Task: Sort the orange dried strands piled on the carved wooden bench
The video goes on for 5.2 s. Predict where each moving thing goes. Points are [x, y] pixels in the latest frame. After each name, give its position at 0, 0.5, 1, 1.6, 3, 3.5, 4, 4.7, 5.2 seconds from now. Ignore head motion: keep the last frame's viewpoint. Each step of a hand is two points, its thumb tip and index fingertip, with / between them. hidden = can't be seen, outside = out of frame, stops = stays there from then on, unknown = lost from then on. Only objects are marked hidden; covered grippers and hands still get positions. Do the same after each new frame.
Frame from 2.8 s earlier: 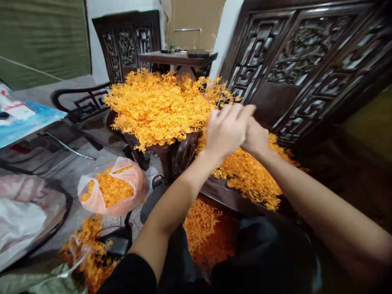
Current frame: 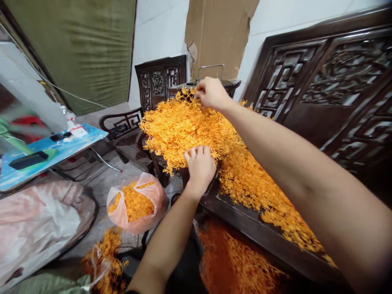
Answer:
orange branching sprig: [189, 96] [240, 21] [279, 108] [327, 218] [277, 221] [279, 211] [285, 210] [290, 220] [310, 228]
left hand: [208, 156]/[210, 152] [208, 156]/[210, 152] [213, 154]/[220, 149] [337, 187]/[330, 178] unknown
right hand: [196, 95]/[194, 96] outside unknown

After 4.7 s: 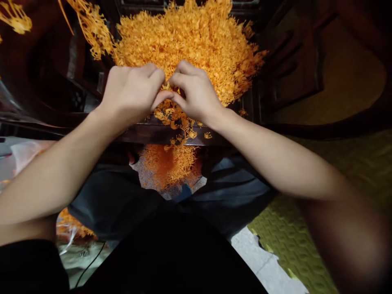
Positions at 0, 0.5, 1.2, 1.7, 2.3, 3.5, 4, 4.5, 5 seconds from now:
orange branching sprig: [175, 114] [184, 116] [212, 88] [212, 89] [206, 108] [206, 109] [213, 108] [208, 112] [192, 112]
left hand: [172, 96]/[161, 87] [178, 99]/[167, 104] [199, 87]/[186, 100] [187, 43]/[185, 15] [217, 54]/[210, 92] [201, 52]/[193, 81] [172, 60]/[168, 50] [213, 90]/[211, 62] [198, 50]/[189, 70]
right hand: [163, 93]/[169, 94] [178, 79]/[181, 84] [233, 41]/[227, 47] [224, 66]/[224, 57] [205, 71]/[210, 73] [196, 76]/[217, 89] [233, 54]/[223, 50] [215, 36]/[208, 28] [213, 39]/[216, 50]

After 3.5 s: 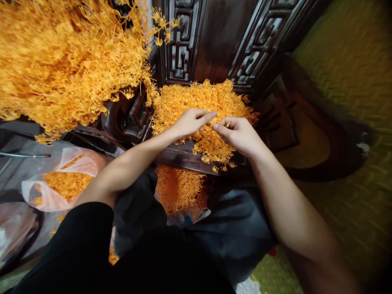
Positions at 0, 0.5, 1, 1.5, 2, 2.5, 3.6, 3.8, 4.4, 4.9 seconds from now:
orange branching sprig: [214, 143] [218, 142] [215, 144] [205, 142] [202, 144] [204, 148] [225, 130] [225, 130] [214, 141] [211, 137]
left hand: [213, 113]/[207, 125] [195, 111]/[193, 106] [219, 133]/[219, 118] [211, 114]/[206, 121] [208, 124]/[215, 120] [202, 131]/[204, 131] [187, 121]/[195, 110] [210, 118]/[214, 111] [215, 137]/[216, 127] [212, 123]/[208, 128]
right hand: [210, 125]/[221, 133] [229, 119]/[225, 115] [219, 114]/[217, 106] [218, 115]/[220, 116] [213, 123]/[217, 118] [207, 133]/[206, 130] [248, 114]/[249, 108] [241, 113]/[242, 109] [215, 125]/[222, 109] [227, 118]/[234, 99]

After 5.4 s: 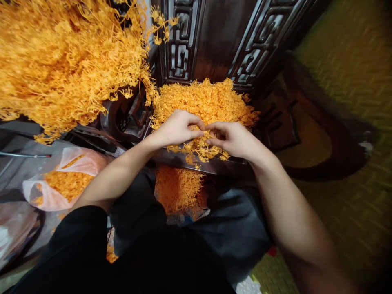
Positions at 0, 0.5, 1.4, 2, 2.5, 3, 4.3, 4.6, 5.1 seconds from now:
orange branching sprig: [202, 144] [215, 139] [201, 139] [199, 136] [207, 135] [192, 144] [228, 123] [216, 130] [193, 138]
left hand: [200, 132]/[204, 132] [196, 110]/[202, 113] [187, 119]/[192, 117] [204, 123]/[196, 120] [200, 145]/[199, 142] [190, 149]/[189, 146] [220, 139]/[226, 130] [217, 128]/[221, 126] [204, 109]/[199, 115]
right hand: [205, 140]/[202, 131] [220, 125]/[219, 125] [194, 145]/[208, 137] [196, 134]/[197, 127] [217, 118]/[212, 111] [200, 148]/[189, 118] [211, 118]/[220, 134] [207, 126]/[216, 136] [194, 125]/[199, 133]

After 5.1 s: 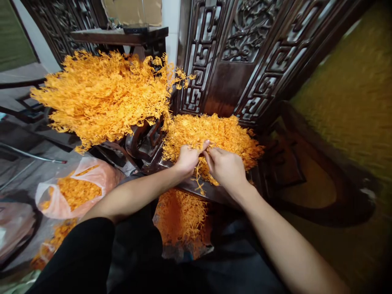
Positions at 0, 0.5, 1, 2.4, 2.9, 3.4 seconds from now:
orange branching sprig: [202, 163] [199, 164] [196, 164] [205, 159] [197, 158] [187, 157]
left hand: [213, 141]/[209, 145] [212, 156]/[206, 163] [198, 166]/[190, 167] [205, 162]/[188, 168] [196, 154]/[181, 164] [192, 154]/[177, 164]
right hand: [204, 153]/[208, 160] [204, 159]/[206, 157] [219, 159]/[220, 159] [217, 135]/[230, 149] [234, 128]/[223, 143] [240, 129]/[236, 137]

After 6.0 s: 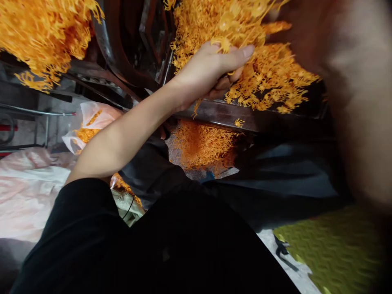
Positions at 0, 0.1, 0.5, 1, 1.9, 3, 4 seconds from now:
orange branching sprig: [236, 39] [233, 43] [242, 44] [292, 6] [275, 19] [267, 52] [248, 90]
left hand: [247, 50]/[232, 80] [249, 59]/[232, 88] [253, 53]/[218, 83] outside/[248, 51] [285, 2]/[240, 45] [279, 70]/[234, 88] [242, 116]/[233, 119]

